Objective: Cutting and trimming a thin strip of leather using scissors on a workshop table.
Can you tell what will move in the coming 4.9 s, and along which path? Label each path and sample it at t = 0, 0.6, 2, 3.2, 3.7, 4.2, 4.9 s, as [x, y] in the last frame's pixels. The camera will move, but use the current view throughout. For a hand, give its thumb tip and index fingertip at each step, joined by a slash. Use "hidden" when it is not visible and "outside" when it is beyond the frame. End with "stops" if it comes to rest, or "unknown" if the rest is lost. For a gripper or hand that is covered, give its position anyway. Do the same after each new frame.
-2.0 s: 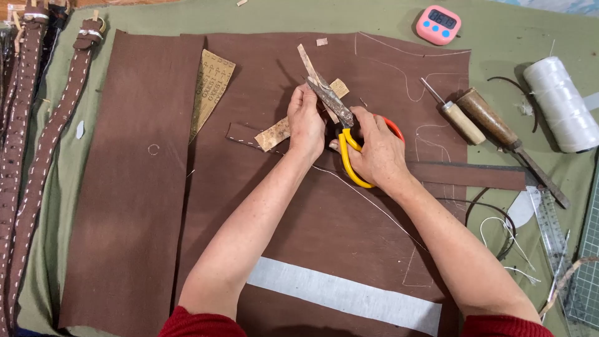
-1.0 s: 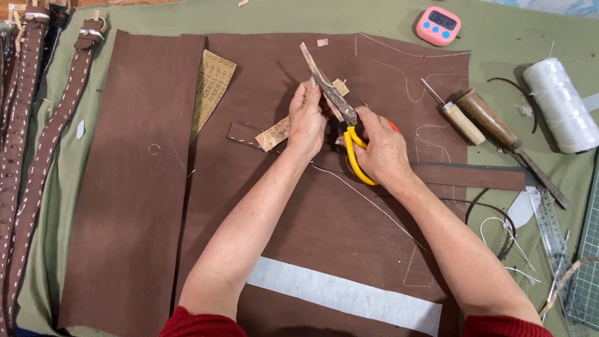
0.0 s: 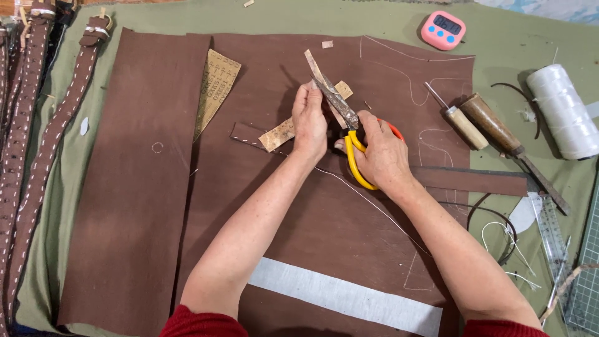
right hand: [343, 146]/[355, 117] [350, 148]/[358, 116] [362, 152]/[360, 118] [353, 152]/[359, 115] [352, 151]/[358, 114] [358, 151]/[360, 118] [352, 150]/[359, 118]

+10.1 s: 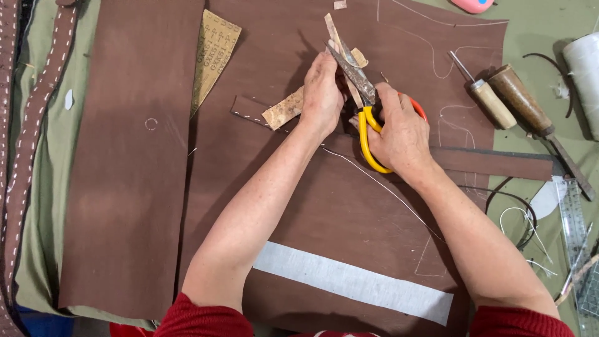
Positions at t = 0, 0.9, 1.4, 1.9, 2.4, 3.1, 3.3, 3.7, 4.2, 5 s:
thin tan leather strip: [343, 59] [339, 60] [337, 60] [336, 62] [336, 62] [336, 62] [336, 61] [327, 66] stops
left hand: [331, 51]/[342, 55] [325, 58]/[336, 62] [323, 57]/[336, 62] [323, 57]/[337, 63] [322, 56]/[336, 62] [322, 56]/[336, 62] [321, 55]/[334, 64] [309, 50]/[323, 60] stops
right hand: [362, 120]/[375, 93] [368, 126]/[373, 95] [359, 124]/[368, 83] [372, 128]/[372, 91] [370, 127]/[374, 91] [374, 128]/[373, 91] [376, 126]/[374, 92] [355, 132]/[363, 90] [353, 131]/[363, 89] [367, 131]/[368, 97]

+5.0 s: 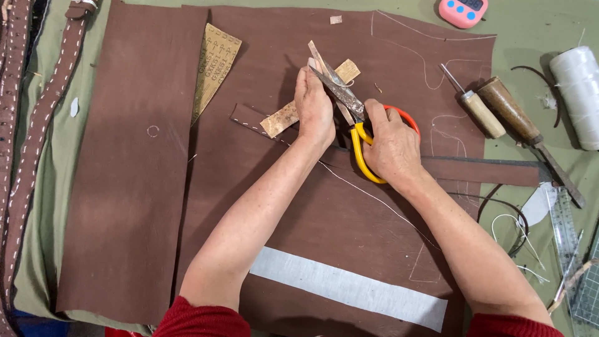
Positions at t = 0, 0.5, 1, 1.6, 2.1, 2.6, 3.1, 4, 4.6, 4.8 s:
scissors with yellow and red handles: [359, 119] [372, 110] [371, 111] [372, 111] [372, 113] [360, 117] stops
thin tan leather strip: [328, 80] [347, 60] [346, 62] [346, 63] [347, 62] [329, 74] stops
left hand: [312, 64]/[327, 73] [339, 68]/[367, 58] [346, 68]/[375, 67] [350, 68]/[377, 74] [351, 68]/[377, 77] [311, 55]/[350, 49] [300, 50]/[353, 48] [307, 46]/[354, 56] stops
right hand: [366, 141]/[367, 108] [368, 127]/[374, 97] [376, 130]/[374, 93] [378, 133]/[374, 91] [378, 135]/[374, 98] [359, 133]/[366, 105] [346, 130]/[363, 106] [354, 130]/[365, 107] stops

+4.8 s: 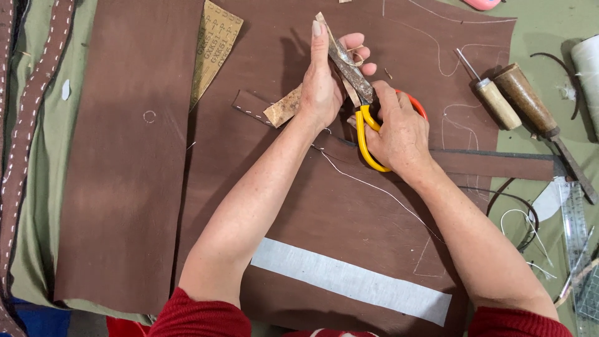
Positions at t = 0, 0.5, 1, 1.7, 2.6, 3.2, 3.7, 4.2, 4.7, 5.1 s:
thin tan leather strip: [338, 57] [339, 57] [333, 59] [332, 59] [332, 59] [333, 61] [342, 77] [351, 93] [342, 76] [343, 62]
left hand: [315, 25]/[362, 37] [315, 24]/[362, 37] [336, 29]/[365, 40] [344, 31]/[365, 40] [353, 39]/[365, 42] [361, 43]/[366, 44] unknown

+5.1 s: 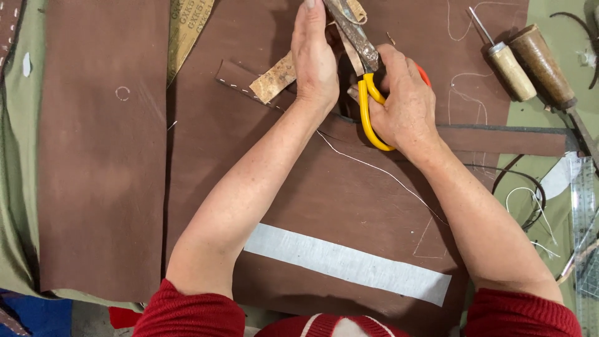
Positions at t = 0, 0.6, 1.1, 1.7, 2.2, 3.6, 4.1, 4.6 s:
scissors with yellow and red handles: [372, 68] [370, 71] [370, 72] [373, 74] [371, 73] [368, 80] stops
left hand: [310, 1]/outside [322, 9]/[338, 14] [319, 13]/[338, 20] [320, 15]/[340, 22] outside/[324, 4] outside/[325, 3] [301, 2]/[321, 3] outside
right hand: [356, 89]/[376, 53] [346, 93]/[378, 51] [379, 102]/[379, 63] [368, 96]/[380, 58] [370, 95]/[378, 66] [353, 98]/[375, 64] [344, 100]/[371, 70] [355, 100]/[371, 71]

